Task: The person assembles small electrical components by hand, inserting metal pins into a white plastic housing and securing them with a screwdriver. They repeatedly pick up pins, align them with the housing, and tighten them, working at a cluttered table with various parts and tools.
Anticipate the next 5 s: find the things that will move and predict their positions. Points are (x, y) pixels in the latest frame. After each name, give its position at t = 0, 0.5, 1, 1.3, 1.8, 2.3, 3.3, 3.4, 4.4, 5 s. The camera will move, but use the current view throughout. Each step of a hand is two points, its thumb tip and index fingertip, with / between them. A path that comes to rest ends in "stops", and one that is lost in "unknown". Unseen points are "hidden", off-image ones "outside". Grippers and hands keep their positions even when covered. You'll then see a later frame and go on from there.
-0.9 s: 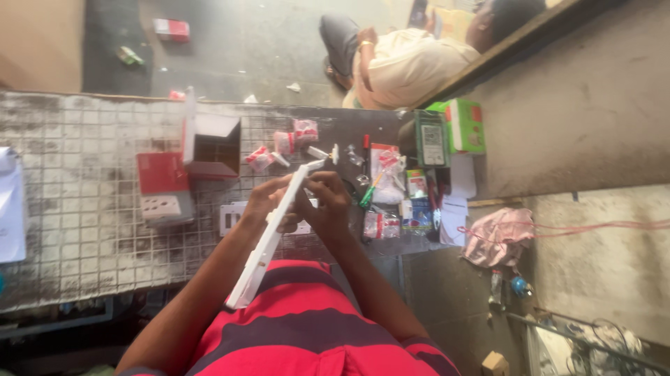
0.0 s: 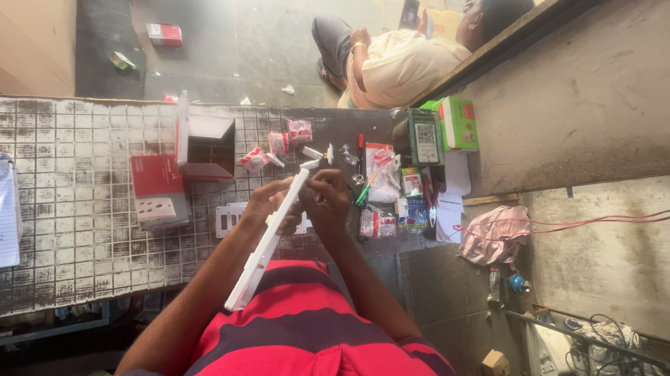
white plastic switchboard frame: (267, 240) (270, 240) (270, 240) (272, 239) (270, 238) (269, 238) (260, 239) (259, 238) (256, 240) (244, 217)
left hand: (287, 177)/(296, 198) (290, 176)/(302, 195) (292, 177)/(301, 197) (292, 175)/(303, 194) (292, 176)/(302, 197) (289, 176)/(300, 196) (281, 178)/(291, 198) (281, 178)/(290, 198) (277, 179)/(288, 198) (249, 173)/(247, 165)
right hand: (298, 190)/(304, 183) (301, 189)/(308, 183) (302, 191)/(309, 184) (305, 190)/(311, 182) (305, 189)/(310, 182) (303, 189)/(310, 184) (295, 190)/(300, 185) (294, 189)/(299, 185) (290, 189)/(297, 187) (331, 187)/(331, 185)

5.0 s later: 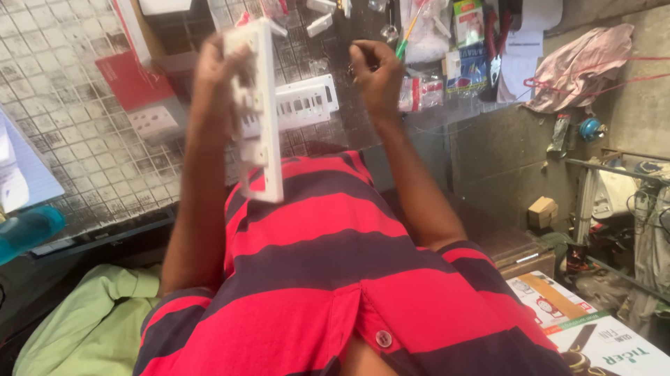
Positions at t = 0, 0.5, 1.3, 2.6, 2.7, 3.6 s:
white plastic switchboard frame: (256, 111) (276, 124) (274, 155) (273, 153) (274, 153) (290, 155)
left hand: (245, 53)/(242, 41) (286, 80)/(274, 47) (310, 119)/(313, 93) (316, 134)/(319, 109) (318, 133)/(319, 109) (287, 148)/(302, 138)
right hand: (355, 50)/(356, 47) (353, 74)/(358, 66) (351, 71)/(350, 74) (318, 120)/(318, 107) (316, 118)/(317, 106) (348, 64)/(347, 59)

